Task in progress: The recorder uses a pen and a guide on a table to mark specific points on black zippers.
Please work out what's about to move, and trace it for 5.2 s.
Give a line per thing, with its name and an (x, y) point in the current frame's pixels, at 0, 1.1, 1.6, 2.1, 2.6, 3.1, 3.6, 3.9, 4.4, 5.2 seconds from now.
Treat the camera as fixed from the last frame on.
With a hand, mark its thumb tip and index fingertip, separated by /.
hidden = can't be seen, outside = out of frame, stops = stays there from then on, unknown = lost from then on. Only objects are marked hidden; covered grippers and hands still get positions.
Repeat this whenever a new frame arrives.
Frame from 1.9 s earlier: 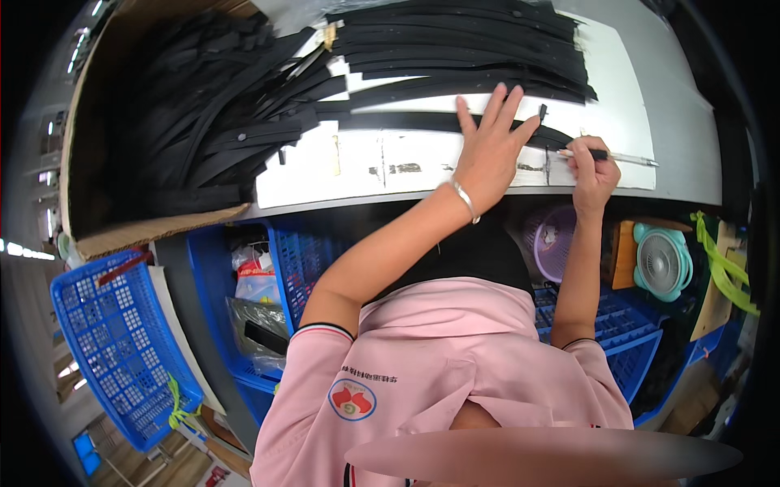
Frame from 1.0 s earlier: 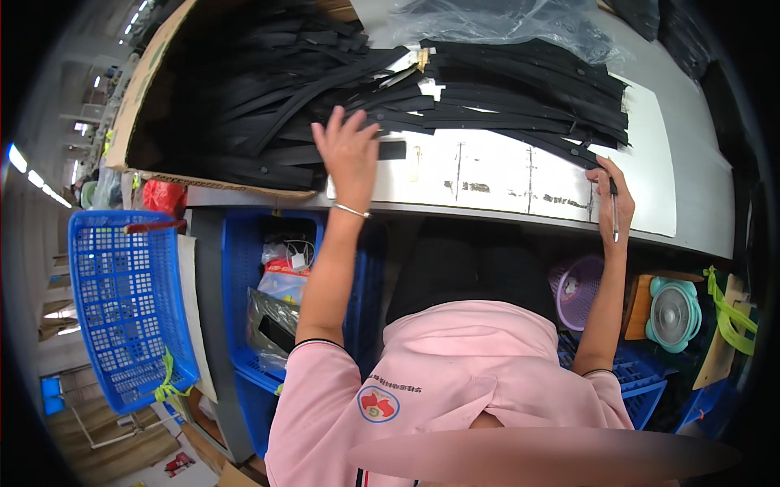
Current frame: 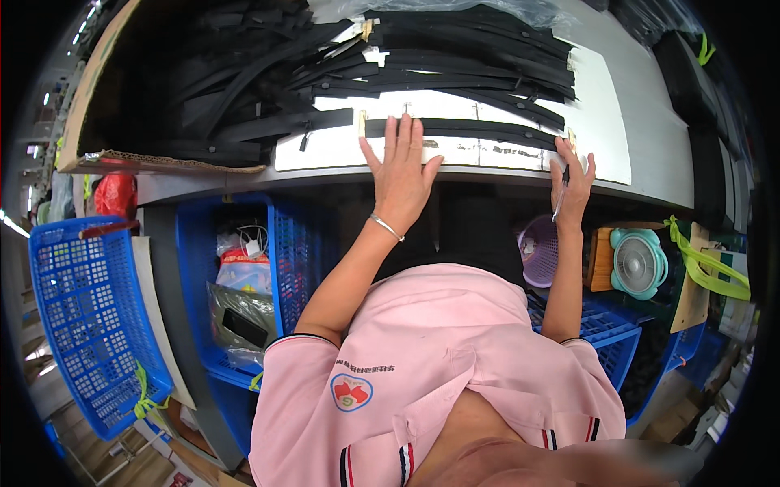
pen with black grip: (562, 191) (450, 114) (443, 119) (493, 129) (517, 131) (509, 131) (542, 137) (568, 138) (556, 136) (573, 149)
left hand: (439, 160)/(418, 124) (419, 161)/(396, 126) (419, 162)/(398, 127) (419, 165)/(396, 128) (418, 164)/(397, 127) (468, 141)/(467, 135) (463, 143)/(461, 137) (466, 142)/(466, 134) (523, 147)/(524, 141) (526, 144)/(531, 116)
right hand: (551, 161)/(559, 143) (416, 117)/(417, 121) (412, 127)/(415, 133) (454, 127)/(449, 135) (488, 125)/(488, 132) (484, 126)/(481, 132) (509, 133)/(504, 142) (544, 126)/(538, 131) (536, 126)/(534, 131) (547, 142)/(543, 151)

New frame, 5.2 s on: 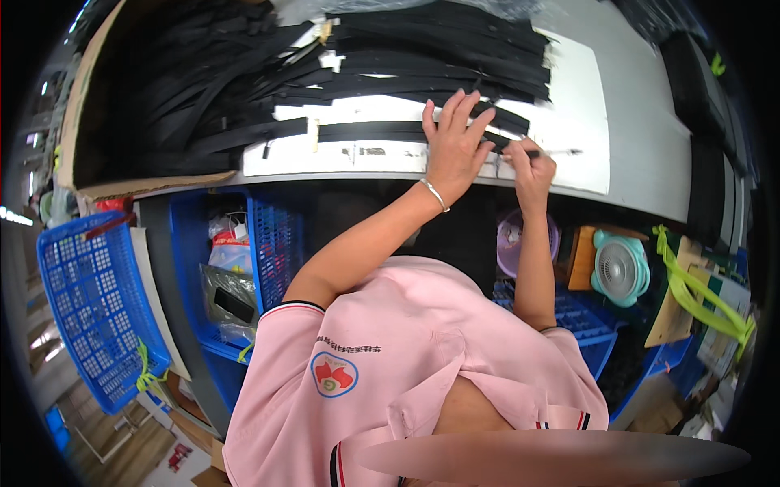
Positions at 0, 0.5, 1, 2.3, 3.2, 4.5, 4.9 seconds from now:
pen with black grip: (541, 152) (547, 162) (551, 161) (523, 151) (519, 195) (522, 199) (529, 192)
black zipper: hidden hidden hidden (354, 106) (406, 130) (427, 136) (426, 138)
stack of black zippers: (441, 51) (446, 28) (439, 32) stops
left hand: (488, 145)/(493, 116) (486, 46)/(487, 15) (435, 65)/(419, 26) (415, 118)/(421, 112) (401, 163)/(394, 126) (374, 168)/(353, 134) (370, 168)/(351, 135)
right hand: (512, 143)/(508, 153) (518, 146)/(511, 153) (522, 144)/(515, 150) (508, 135)/(510, 122) (515, 164)/(518, 147) (520, 166)/(520, 149) (515, 158)/(517, 138)

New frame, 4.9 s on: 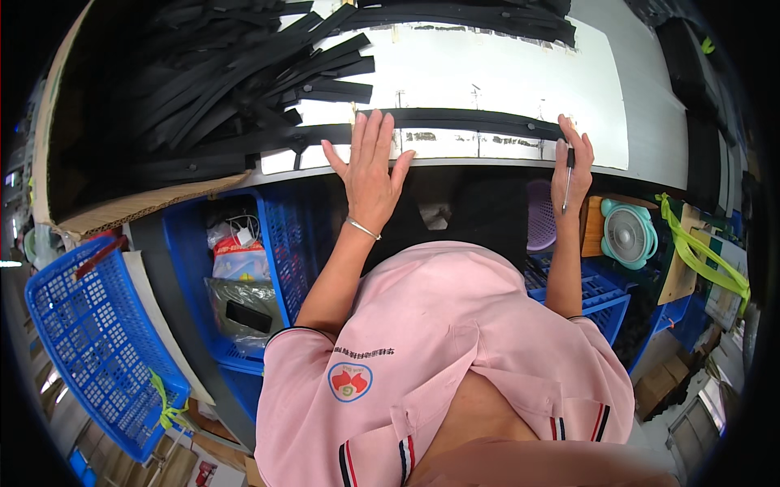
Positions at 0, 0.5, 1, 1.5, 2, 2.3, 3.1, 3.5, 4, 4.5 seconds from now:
pen with black grip: (569, 173) (453, 102) (445, 107) (442, 109) (524, 114) (512, 113) (503, 120) (586, 127) (564, 123) (561, 124)
right hand: (555, 140)/(557, 121) (416, 103)/(418, 107) (413, 106)/(415, 108) (409, 117)/(410, 119) (491, 103)/(488, 108) (484, 107)/(484, 111) (480, 116)/(482, 123) (556, 113)/(546, 116) (543, 112)/(538, 117) (540, 120)/(536, 127)

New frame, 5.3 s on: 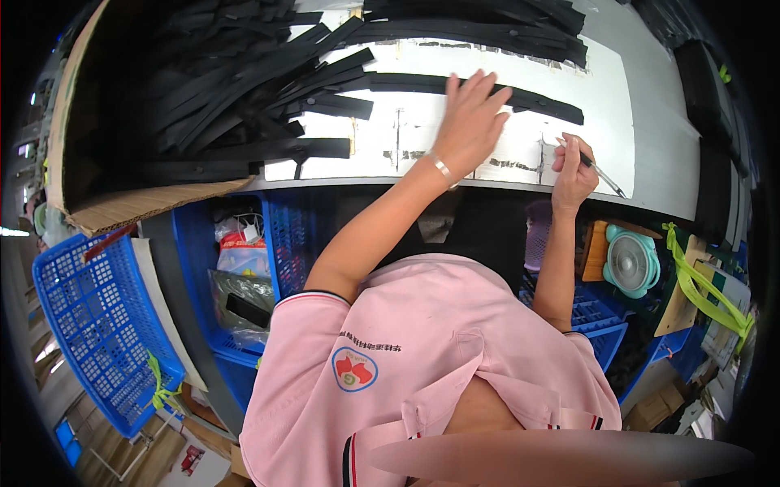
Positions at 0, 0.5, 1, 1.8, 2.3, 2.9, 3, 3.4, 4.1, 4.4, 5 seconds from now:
pen with black grip: (592, 167) (591, 163) (505, 194) (566, 197) (451, 121) (446, 124) (445, 124) (494, 130) (517, 128) (515, 130) (505, 130)
black zipper: (283, 150) (279, 144) (427, 130) (464, 137) (468, 137) (465, 137) (464, 137) (463, 137) (469, 137) stops
left hand: (500, 117)/(505, 94) (315, 139)/(317, 135) (490, 166)/(498, 141) (402, 168)/(384, 131) (408, 166)/(388, 130) unknown
right hand: (571, 141)/(562, 137) (566, 137)/(559, 132) (512, 162)/(522, 141) (557, 163)/(568, 144) (413, 120)/(415, 122) (410, 131)/(412, 135) (409, 134)/(414, 138) (454, 128)/(449, 133) (485, 123)/(485, 127) (486, 123)/(484, 125) (480, 132)/(480, 140)

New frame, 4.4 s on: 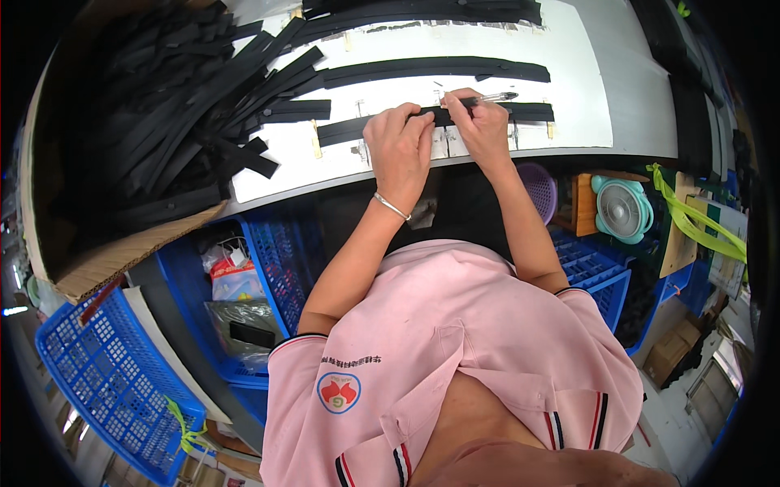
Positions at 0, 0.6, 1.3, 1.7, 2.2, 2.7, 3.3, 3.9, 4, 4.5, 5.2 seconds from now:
pen with black grip: (479, 100) (469, 102) (548, 102) (537, 104) (539, 109) (556, 121) (516, 80) (448, 169) (451, 166) (469, 171) (544, 172)
black zipper: (434, 117) (436, 116) (441, 117) (437, 115) (436, 116) (427, 116) (429, 35) (438, 51) stops
black zipper: hidden hidden hidden hidden hidden hidden (268, 124) (336, 112) (334, 113) (357, 113) (432, 117)
black zipper: hidden hidden hidden hidden hidden hidden hidden (331, 106) (329, 106) (301, 108) (306, 110)
left hand: (429, 128)/(429, 119) (429, 127)/(427, 118) (487, 123)/(486, 111) (499, 119)/(498, 109) (499, 120)/(499, 109) (387, 121)/(399, 92) (317, 111)/(317, 101) (397, 125)/(398, 120) (394, 128)/(393, 121) (388, 125)/(378, 110) (379, 160)/(352, 129)
right hand: (449, 99)/(447, 101) (443, 109)/(445, 117) (518, 95)/(509, 100) (511, 97)/(506, 100) (512, 107)/(510, 112) (526, 102)/(520, 104) (495, 61)/(513, 57) (432, 144)/(436, 120) (433, 147)/(437, 122) (449, 155)/(454, 127) (532, 142)/(539, 126)

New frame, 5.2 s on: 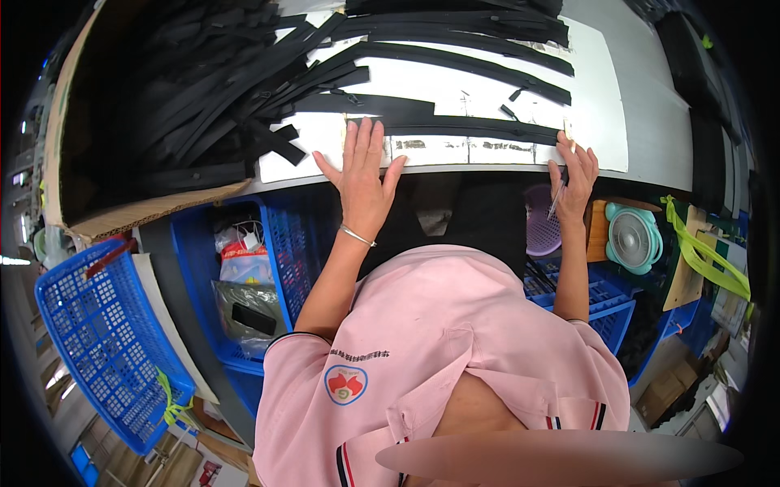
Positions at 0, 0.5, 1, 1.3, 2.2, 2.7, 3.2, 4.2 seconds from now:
pen with black grip: (559, 190) (468, 167) (450, 120) (443, 106) (429, 112) (513, 117) (505, 116) (554, 139)
left hand: (403, 160)/(380, 126) (405, 159)/(382, 127) (409, 158)/(385, 125) (409, 157)/(386, 126) (407, 158)/(386, 129) (402, 159)/(381, 128) (421, 157)/(404, 125) (454, 134)/(452, 130)
right hand: (550, 160)/(558, 144) (446, 143)/(442, 117) (407, 113)/(401, 102) (406, 108)/(405, 112) (396, 123)/(402, 128) (477, 109)/(471, 114) (476, 110)/(471, 113) (523, 128)/(511, 133)

